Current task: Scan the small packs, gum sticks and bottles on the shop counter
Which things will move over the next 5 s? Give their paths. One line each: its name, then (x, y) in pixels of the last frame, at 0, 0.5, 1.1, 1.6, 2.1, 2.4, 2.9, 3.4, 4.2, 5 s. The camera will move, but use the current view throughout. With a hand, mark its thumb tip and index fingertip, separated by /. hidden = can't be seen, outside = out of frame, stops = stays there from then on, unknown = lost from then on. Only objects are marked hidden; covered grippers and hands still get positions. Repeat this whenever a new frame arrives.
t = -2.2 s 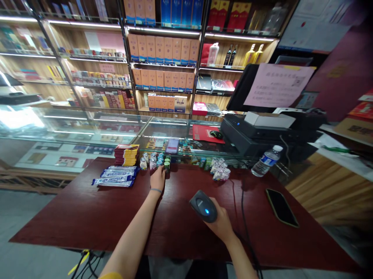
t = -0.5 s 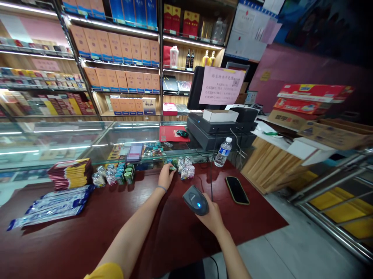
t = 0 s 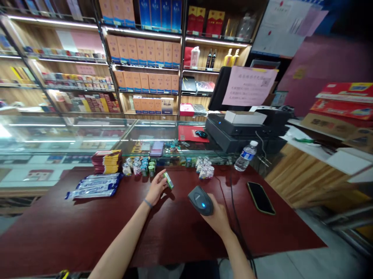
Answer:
dark gray barcode scanner: (200, 201) (174, 213) (175, 212) (181, 207) (182, 206) (182, 206) (183, 206) (198, 198) (216, 195) (190, 199)
green gum stick pack: (168, 180) (151, 182) (150, 181) (148, 174) (149, 172) (151, 169) stops
blue-green gum stick pack: hidden hidden hidden hidden hidden hidden hidden hidden (186, 161) (159, 180)
left hand: (167, 178)/(165, 170) (150, 178)/(153, 174) (149, 178)/(152, 173) (150, 177)/(146, 172) (150, 178)/(148, 171) (149, 177)/(149, 169) (149, 175)/(149, 166) (167, 175)/(166, 168) (189, 164)/(187, 159) (157, 180)/(158, 174)
right hand: (202, 209)/(202, 197) (178, 220)/(177, 204) (178, 219)/(178, 205) (183, 215)/(182, 202) (183, 215)/(183, 202) (184, 214)/(183, 202) (184, 214)/(184, 201) (199, 207)/(199, 195) (216, 204)/(216, 194) (191, 207)/(192, 196)

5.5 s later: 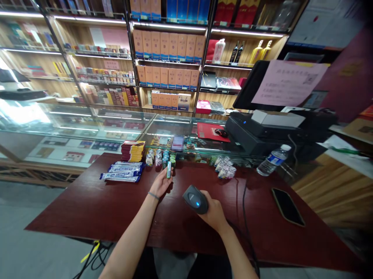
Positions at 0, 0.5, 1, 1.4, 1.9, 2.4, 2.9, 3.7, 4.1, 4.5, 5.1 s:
dark gray barcode scanner: (195, 200) (196, 200) (200, 197) (200, 197) (200, 197) (202, 197) (224, 198) (242, 198) (238, 198) (219, 196) (192, 204)
blue-green gum stick pack: (169, 170) (164, 167) (159, 165) (163, 166) (165, 163) stops
green gum stick pack: hidden hidden hidden hidden hidden hidden hidden (212, 159) (209, 160) (190, 176) (166, 172)
right hand: (197, 207)/(197, 194) (198, 208)/(198, 196) (201, 206)/(201, 194) (201, 206)/(201, 194) (201, 205)/(201, 194) (203, 206)/(203, 195) (224, 207)/(224, 197) (241, 205)/(243, 197) (237, 205)/(239, 197) (218, 203)/(220, 193) (195, 210)/(195, 197)

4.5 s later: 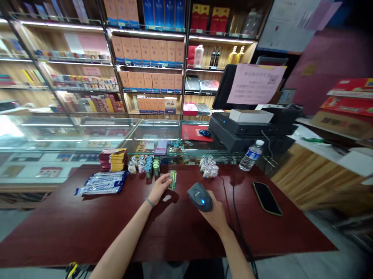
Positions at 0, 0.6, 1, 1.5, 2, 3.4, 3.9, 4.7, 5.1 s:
dark gray barcode scanner: (200, 197) (174, 209) (175, 207) (183, 201) (184, 201) (223, 204) (232, 205) (209, 202) (178, 203)
green gum stick pack: (173, 180) (149, 179) (149, 178) (156, 176) (155, 169) stops
small white gum bottle: hidden hidden hidden hidden hidden hidden (205, 171) (173, 176) (143, 179)
left hand: (172, 181)/(173, 176) (147, 179)/(149, 176) (148, 178)/(150, 176) (156, 181)/(154, 177) (156, 176)/(154, 173) (197, 182)/(194, 174) (209, 178)/(206, 168) (173, 181)/(172, 173) (140, 181)/(144, 177)
right hand: (200, 205)/(201, 194) (178, 215)/(176, 201) (178, 214)/(177, 203) (184, 210)/(183, 197) (184, 209)/(184, 197) (224, 213)/(224, 203) (232, 214)/(233, 204) (209, 210)/(210, 200) (179, 211)/(179, 198)

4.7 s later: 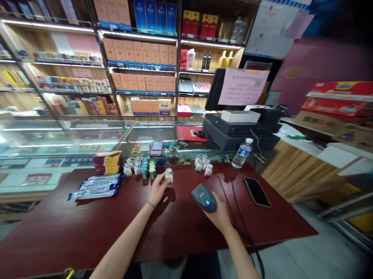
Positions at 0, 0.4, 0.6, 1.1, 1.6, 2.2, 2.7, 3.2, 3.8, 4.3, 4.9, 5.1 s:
dark gray barcode scanner: (204, 198) (174, 201) (169, 206) (169, 206) (171, 203) (172, 203) (172, 202) (173, 201) (200, 197) (228, 199) stops
small white gum bottle: (169, 176) (140, 180) (138, 179) (139, 179) (124, 176) (126, 178) (126, 176) stops
left hand: (169, 180)/(168, 173) (137, 182)/(141, 178) (135, 181)/(138, 178) (138, 181)/(142, 178) (124, 179)/(122, 173) (124, 181)/(126, 173) (123, 179)/(124, 173) (124, 179)/(124, 170) (170, 177)/(169, 171) (207, 176)/(204, 168) (208, 174)/(207, 169) (201, 176)/(199, 170)
right hand: (205, 206)/(205, 196) (176, 209)/(175, 197) (172, 213)/(171, 198) (172, 213)/(171, 202) (172, 210)/(172, 198) (172, 210)/(172, 197) (172, 210)/(172, 197) (173, 209)/(173, 196) (201, 206)/(200, 194) (228, 207)/(229, 195) stops

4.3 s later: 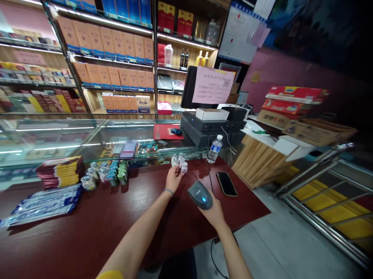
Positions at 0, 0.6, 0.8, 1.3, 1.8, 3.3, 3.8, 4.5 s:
dark gray barcode scanner: (200, 195) (200, 195) (198, 195) (163, 204) (144, 219) (151, 208) (152, 207) (180, 196)
small white and pink gum bottle: (183, 167) (183, 167) (176, 171) (123, 187) hidden (103, 181) stops
left hand: (183, 174)/(180, 166) (184, 172)/(183, 167) (176, 175)/(174, 170) (119, 188)/(125, 186) unknown
right hand: (199, 204)/(200, 192) (199, 203)/(200, 192) (197, 202)/(199, 192) (165, 213)/(164, 199) (149, 224)/(145, 214) (151, 216)/(150, 202) (152, 215)/(151, 203) (180, 204)/(180, 195)

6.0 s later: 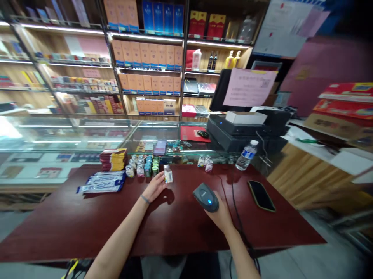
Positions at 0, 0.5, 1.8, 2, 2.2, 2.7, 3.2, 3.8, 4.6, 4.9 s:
dark gray barcode scanner: (206, 198) (169, 209) (172, 204) (172, 204) (172, 204) (198, 198) (233, 198) (236, 198) (188, 202) (172, 207)
small white gum bottle: (168, 174) (136, 179) (127, 177) stops
small white and pink gum bottle: (209, 166) (209, 166) (209, 166) (209, 166) (209, 166) (209, 166) (209, 166) (207, 165) (153, 184) (140, 182)
left hand: (166, 176)/(168, 172) (133, 178)/(140, 178) (126, 181)/(124, 175) (126, 180)/(124, 175) (126, 180)/(125, 174) (154, 174)/(154, 169) (203, 172)/(201, 167) (209, 168)/(208, 165) (149, 183)/(153, 179) (137, 182)/(141, 180)
right hand: (206, 206)/(206, 194) (172, 215)/(169, 202) (173, 212)/(172, 200) (173, 212)/(172, 199) (173, 212)/(172, 200) (199, 206)/(198, 196) (232, 206)/(233, 198) (236, 205)/(236, 196) (191, 209)/(190, 198) (175, 213)/(173, 201)

